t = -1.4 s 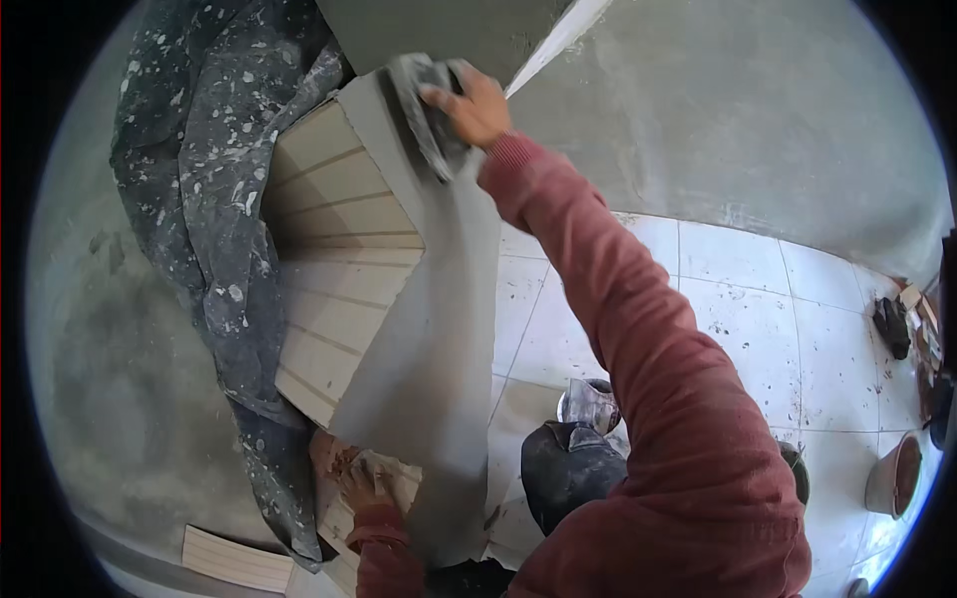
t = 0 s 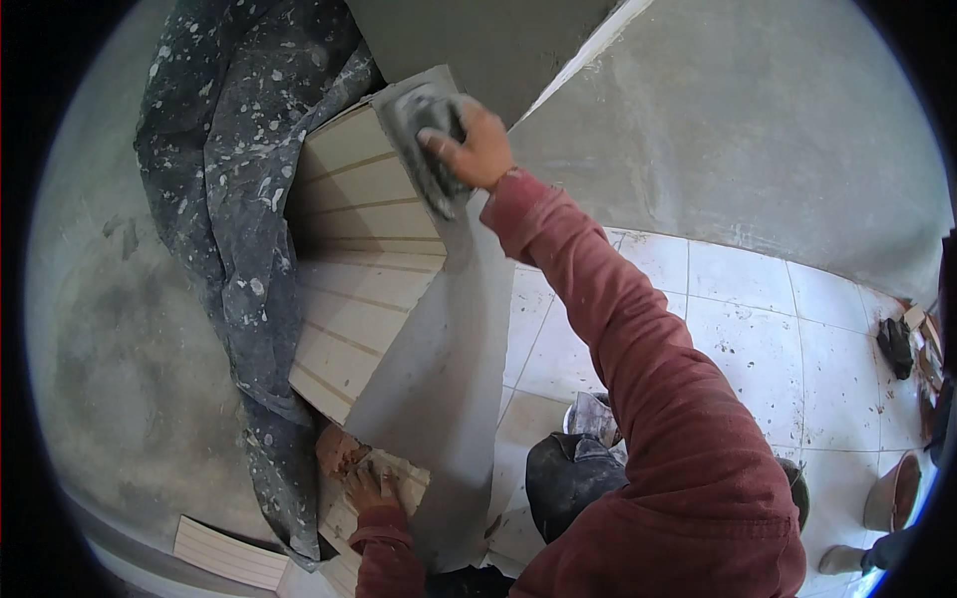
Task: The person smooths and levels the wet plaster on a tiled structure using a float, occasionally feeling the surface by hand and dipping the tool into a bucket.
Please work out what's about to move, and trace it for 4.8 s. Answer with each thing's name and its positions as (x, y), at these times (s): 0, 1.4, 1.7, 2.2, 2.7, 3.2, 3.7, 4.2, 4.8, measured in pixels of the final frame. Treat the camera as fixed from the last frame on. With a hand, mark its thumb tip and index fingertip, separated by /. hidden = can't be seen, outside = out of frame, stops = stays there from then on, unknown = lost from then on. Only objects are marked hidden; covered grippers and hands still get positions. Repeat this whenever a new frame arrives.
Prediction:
grey plastering float: (428, 144) (457, 147) (439, 146) (441, 165) (467, 142) (471, 160) (481, 203) (502, 298) (504, 332)
right hand: (426, 144)/(448, 121) (451, 130)/(462, 113) (438, 132)/(447, 112) (436, 166)/(445, 134) (459, 124)/(470, 111) (470, 144)/(477, 138) (481, 185)/(492, 172) (505, 277)/(500, 265) (503, 339)/(511, 313)

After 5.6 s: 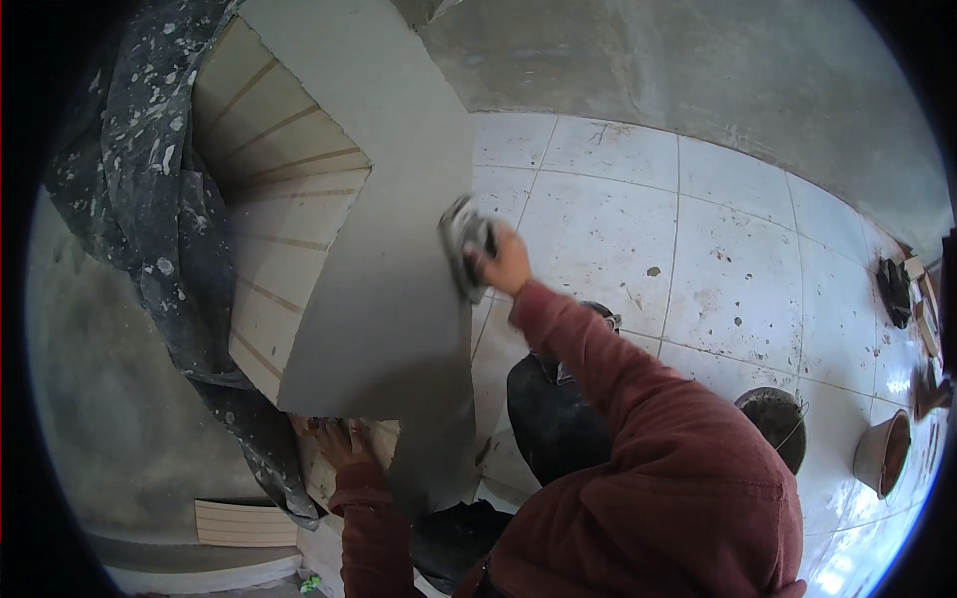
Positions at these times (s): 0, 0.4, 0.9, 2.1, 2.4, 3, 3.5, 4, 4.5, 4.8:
grey plastering float: (468, 245) (484, 212) (463, 225) (481, 178) (461, 203) (475, 234) (443, 292) (437, 252) (455, 247) (476, 224)
right hand: (466, 248)/(479, 223) (478, 208)/(491, 198) (464, 228)/(479, 206) (478, 168)/(489, 155) (463, 204)/(475, 178) (472, 227)/(485, 215) (448, 290)/(460, 264) (444, 267)/(456, 230) (458, 241)/(473, 229) (472, 221)/(485, 211)

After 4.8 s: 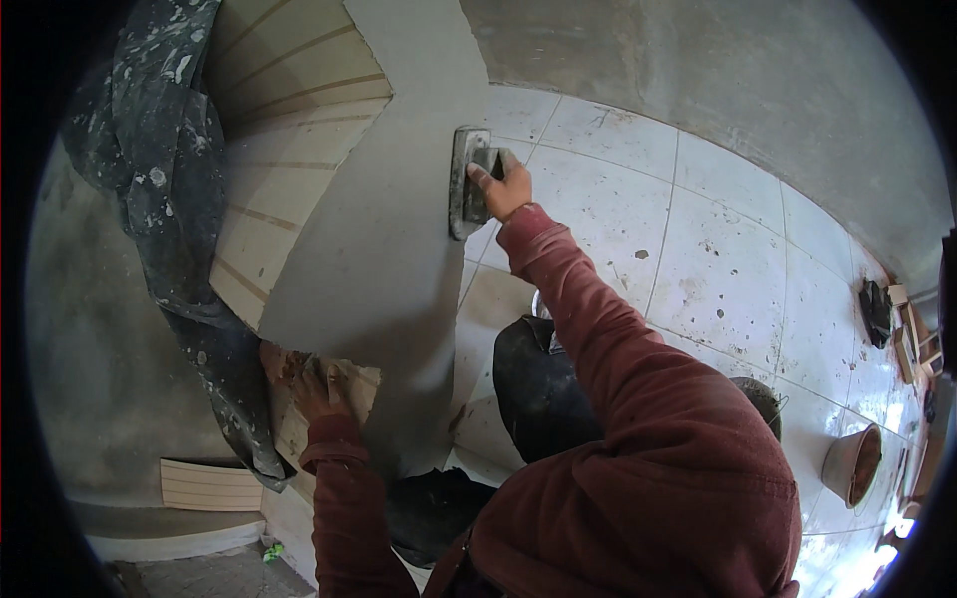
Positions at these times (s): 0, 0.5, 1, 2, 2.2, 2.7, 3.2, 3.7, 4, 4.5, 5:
grey plastering float: (473, 179) (474, 198) (481, 234) (387, 213) (394, 246) (353, 215) (317, 290) (361, 220) (356, 220) (279, 313) (323, 349)
right hand: (469, 175)/(483, 168) (476, 191)/(490, 186) (482, 228)/(488, 218) (392, 234)/(409, 198) (408, 258)/(416, 216) (354, 253)/(363, 191) (332, 308)/(336, 261) (357, 233)/(375, 187) (352, 231)/(369, 183) (299, 337)/(296, 290) (355, 372)/(333, 331)

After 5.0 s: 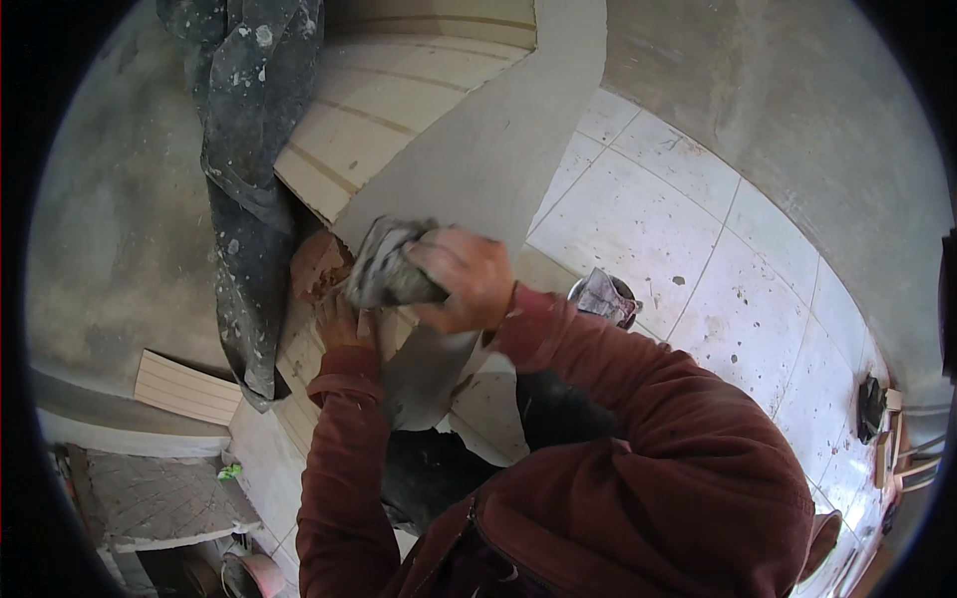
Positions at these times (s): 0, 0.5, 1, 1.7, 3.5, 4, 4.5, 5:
grey plastering float: (392, 263) (440, 175) (505, 110) (522, 117) (538, 145) (538, 178) (516, 183) (500, 207)
right hand: (416, 298)/(413, 247) (445, 205)/(468, 152) (503, 121)/(531, 86) (519, 141)/(542, 95) (535, 146)/(555, 126) (543, 166)/(558, 153) (506, 199)/(532, 169) (509, 209)/(535, 182)

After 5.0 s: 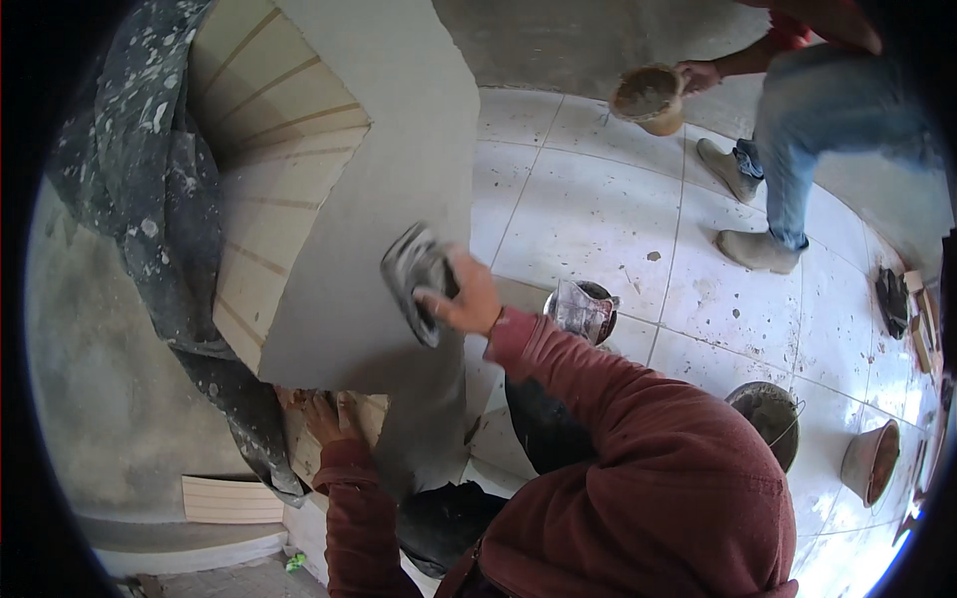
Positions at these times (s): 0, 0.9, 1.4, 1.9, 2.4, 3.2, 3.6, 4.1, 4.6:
grey plastering float: (419, 278) (502, 275) (447, 210) (429, 157) (417, 100) (442, 268) (403, 287) (435, 416) (550, 344)
left hand: (342, 395)/(321, 388) (343, 392)/(322, 388) (343, 391)/(320, 385) (343, 392)/(323, 388) (348, 387)/(328, 380) (344, 391)/(318, 379) (347, 386)/(324, 385) (346, 383)/(326, 383) (445, 395)/(390, 356)
right hand: (428, 276)/(444, 239) (507, 253)/(512, 254) (444, 215)/(462, 192) (435, 175)/(450, 137) (411, 77)/(441, 65) (437, 277)/(452, 247) (412, 283)/(421, 258) (457, 425)/(437, 395) (555, 331)/(546, 326)

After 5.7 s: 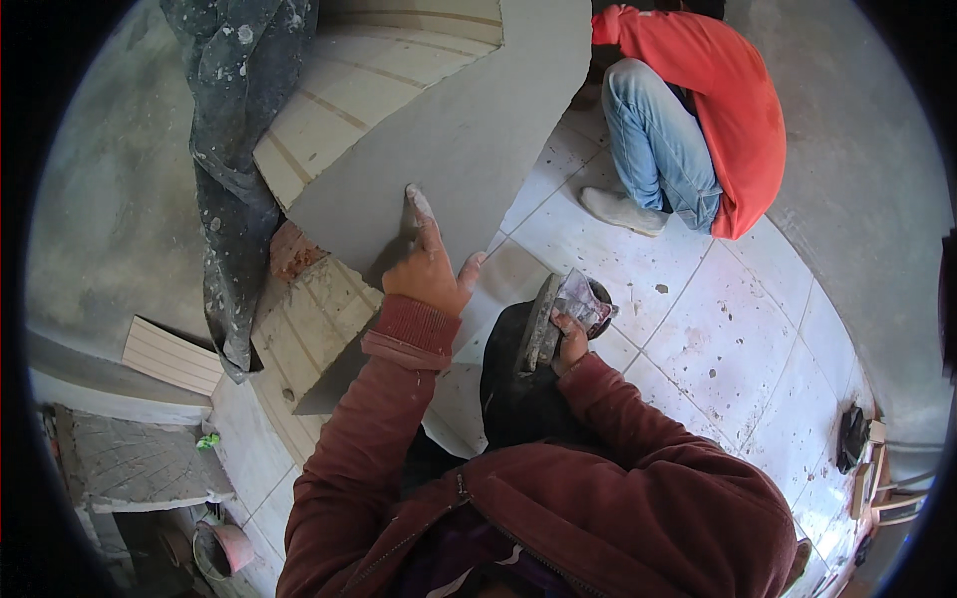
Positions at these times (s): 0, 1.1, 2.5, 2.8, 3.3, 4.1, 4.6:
grey plastering float: (541, 324) (522, 328) (542, 316) stops
left hand: (468, 258)/(411, 192) (456, 315)/(445, 313) (453, 263)/(448, 232) (469, 301)/(474, 262) (481, 309)/(498, 263) (430, 212)/(434, 202) (429, 196)/(428, 201)
right hand: (556, 313)/(546, 308) (536, 307)/(533, 301) (554, 304)/(551, 298) stops

